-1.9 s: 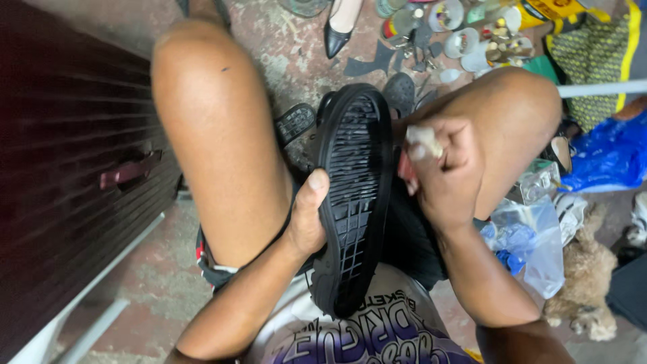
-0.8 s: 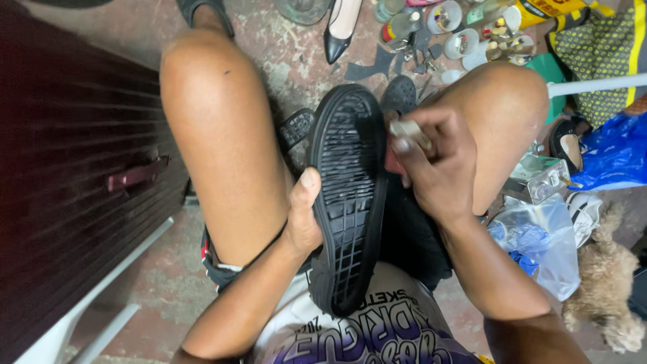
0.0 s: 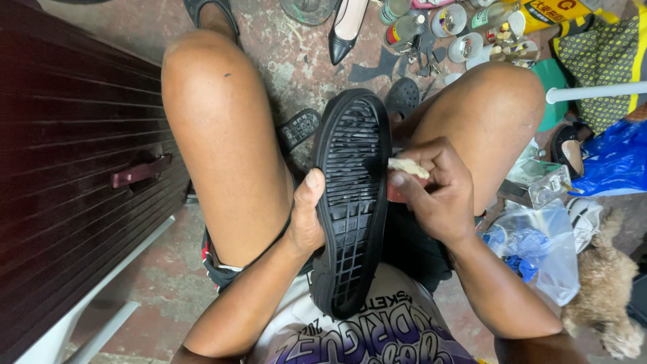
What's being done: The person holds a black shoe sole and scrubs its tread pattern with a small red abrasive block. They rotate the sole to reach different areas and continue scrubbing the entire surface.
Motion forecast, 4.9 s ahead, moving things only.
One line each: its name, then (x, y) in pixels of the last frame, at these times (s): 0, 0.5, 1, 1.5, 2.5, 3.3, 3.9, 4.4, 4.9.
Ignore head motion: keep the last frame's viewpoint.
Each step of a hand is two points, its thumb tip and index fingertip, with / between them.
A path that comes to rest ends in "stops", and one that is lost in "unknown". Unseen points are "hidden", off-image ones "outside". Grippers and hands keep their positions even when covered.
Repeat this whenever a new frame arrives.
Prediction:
black rubber shoe sole: (351, 202) (350, 199) (344, 200) (352, 205) (352, 210) (326, 203) (277, 215) (275, 235) (269, 222)
small red abrasive block: (404, 179) (399, 188) (397, 176) (405, 120) (412, 147) (387, 223) (400, 231) (412, 247) (383, 251)
left hand: (310, 174)/(363, 168) (307, 172)/(367, 165) (296, 168)/(361, 162) (303, 168)/(376, 168) (302, 174)/(374, 167) (260, 154)/(357, 143) (243, 153)/(332, 164) (262, 163)/(332, 201) (248, 153)/(312, 183)
right hand: (394, 172)/(404, 158) (389, 184)/(399, 169) (389, 168)/(407, 158) (393, 122)/(415, 101) (401, 144)/(420, 131) (383, 214)/(387, 202) (391, 229)/(387, 189) (393, 249)/(401, 196) (355, 255)/(318, 210)

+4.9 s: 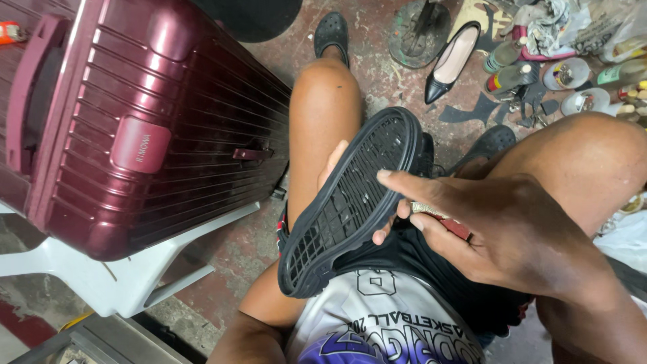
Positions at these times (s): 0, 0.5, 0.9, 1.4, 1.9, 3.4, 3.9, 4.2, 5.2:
black rubber shoe sole: (348, 200) (354, 189) (383, 194) (386, 202) (377, 197) (417, 77) (418, 68) (405, 72) (406, 73)
small red abrasive block: (443, 219) (450, 221) (454, 180) (452, 179) (442, 206) (491, 45) (499, 35) (473, 93) (469, 89)
left hand: (344, 144)/(391, 172) (344, 131)/(394, 161) (345, 141)/(413, 150) (344, 159)/(410, 164) (330, 158)/(403, 152) outside outside outside (357, 3)/(454, 5)
right hand: (417, 224)/(393, 171) (421, 221)/(395, 182) (451, 174)/(459, 154) (441, 174)/(449, 160) (437, 196)/(438, 183) (491, 24)/(509, 0) (489, 37)/(494, 18) (477, 65)/(487, 44) (480, 67)/(461, 63)

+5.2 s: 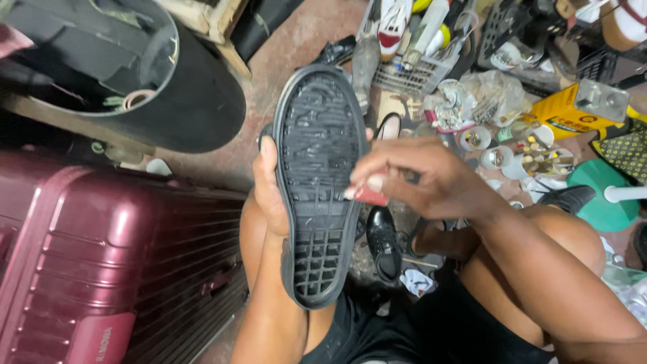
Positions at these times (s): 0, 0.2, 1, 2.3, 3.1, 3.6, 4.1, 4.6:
black rubber shoe sole: (318, 185) (320, 190) (308, 183) (317, 179) (329, 177) (266, 195) (245, 203) (237, 201)
small red abrasive block: (367, 191) (367, 159) (359, 203) (358, 169) (389, 126) (366, 160) (349, 172) (346, 173)
left hand: (262, 147)/(337, 129) (260, 140)/(333, 127) (254, 148)/(320, 134) (286, 160)/(315, 118) (287, 140)/(345, 129) (227, 137)/(291, 125) (221, 145)/(282, 173) (208, 143)/(274, 163)
right hand: (368, 175)/(355, 172) (377, 149)/(366, 140) (364, 181)/(352, 181) (363, 159)/(358, 150) (360, 138)/(373, 130) (374, 164)/(356, 145) (352, 178)/(342, 149) (349, 176)/(342, 151)

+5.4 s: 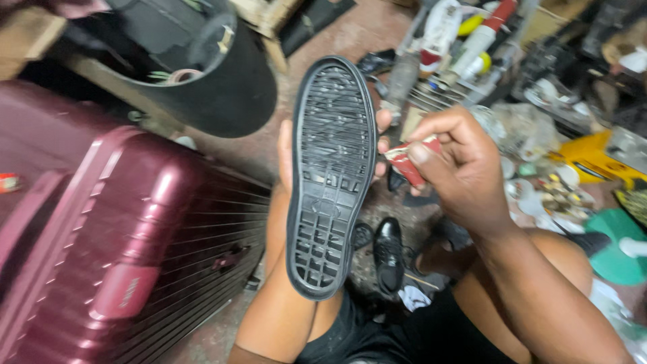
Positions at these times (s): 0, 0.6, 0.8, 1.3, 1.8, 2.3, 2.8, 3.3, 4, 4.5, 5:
black rubber shoe sole: (331, 176) (342, 168) (343, 160) (331, 161) (371, 185) (372, 193) (380, 198) (379, 193) (337, 166) (285, 199) (291, 109)
small red abrasive block: (412, 159) (386, 196) (389, 170) (374, 208) (432, 117) (433, 146) (448, 143) (459, 126) (447, 127) (416, 150) (439, 116)
left hand: (283, 105)/(359, 88) (292, 119)/(368, 103) (289, 118)/(363, 102) (274, 120)/(344, 96) (334, 132)/(402, 127) (344, 126)/(415, 136) (354, 132)/(426, 144) (354, 125)/(421, 131) (343, 135)/(360, 125) (413, 210)/(321, 96) (266, 142)/(325, 75)
right hand: (415, 150)/(419, 137) (387, 177)/(386, 172) (397, 161)/(393, 159) (376, 199)/(372, 194) (438, 106)/(439, 104) (439, 137)/(441, 132) (449, 127)/(454, 119) (466, 121)/(464, 92) (447, 114)/(433, 119) (421, 138)/(407, 144) (448, 103)/(445, 97)

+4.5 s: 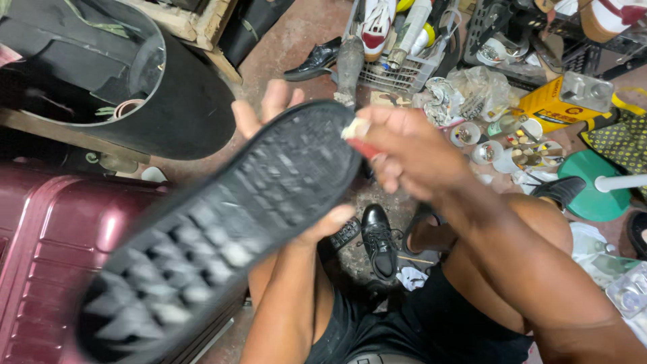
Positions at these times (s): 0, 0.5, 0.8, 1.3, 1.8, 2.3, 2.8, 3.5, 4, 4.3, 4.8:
black rubber shoe sole: (227, 220) (217, 124) (250, 122) (194, 124) (152, 142) (149, 149) (183, 111) (140, 174) (136, 202) (132, 194) (131, 155)
small red abrasive block: (361, 139) (371, 102) (347, 124) (346, 122) (343, 133) (325, 166) (331, 132) (325, 158) (315, 150) (317, 168) (318, 151)
left hand: (351, 210)/(244, 104) (192, 165)/(249, 79) (203, 143)/(268, 88) (195, 168)/(244, 76) (210, 213)/(229, 79) (228, 228)/(221, 77) (175, 165)/(215, 72) (204, 243)/(188, 98) (216, 258)/(189, 104) (196, 256)/(190, 104) (174, 238)/(201, 90)
right hand: (362, 127)/(351, 134) (376, 87)/(374, 81) (349, 109)/(348, 110) (338, 117)/(342, 115) (346, 118)/(346, 113) (329, 146)/(327, 135) (342, 122)/(336, 113) (330, 144)/(331, 145) (314, 138)/(313, 135) (314, 149)/(315, 144) (316, 139)/(311, 136)

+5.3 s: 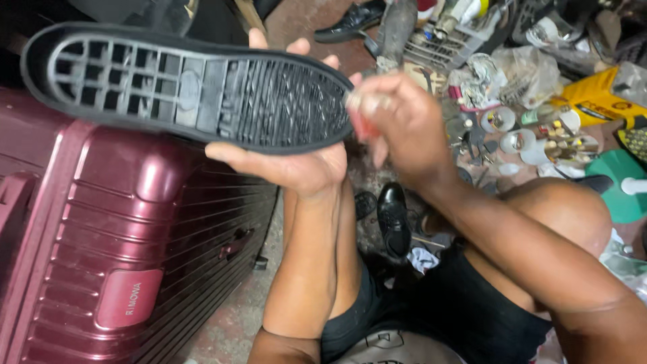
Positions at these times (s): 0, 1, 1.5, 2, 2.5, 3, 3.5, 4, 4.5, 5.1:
black rubber shoe sole: (197, 91) (241, 82) (252, 82) (272, 82) (252, 82) (245, 78) (248, 83) (253, 77) (304, 88) (293, 87)
small red abrasive block: (365, 115) (363, 142) (369, 145) (380, 97) (368, 129) (371, 149) (377, 152) (359, 152) (413, 90) (396, 106)
left hand: (209, 161)/(263, 48) (221, 130)/(279, 38) (220, 129)/(274, 42) (225, 111)/(280, 46) (218, 118)/(286, 39) (221, 130)/(288, 37) (219, 129)/(275, 40) (218, 119)/(294, 40) (244, 101)/(328, 50) (241, 109)/(304, 50)
right hand: (360, 122)/(357, 114) (363, 109)/(354, 105) (373, 113)/(364, 109) (383, 103)/(377, 84) (367, 129)/(360, 114) (372, 131)/(364, 112) (380, 131)/(370, 118) (361, 148)/(352, 133) (422, 92)/(411, 75) (405, 105)/(394, 88)

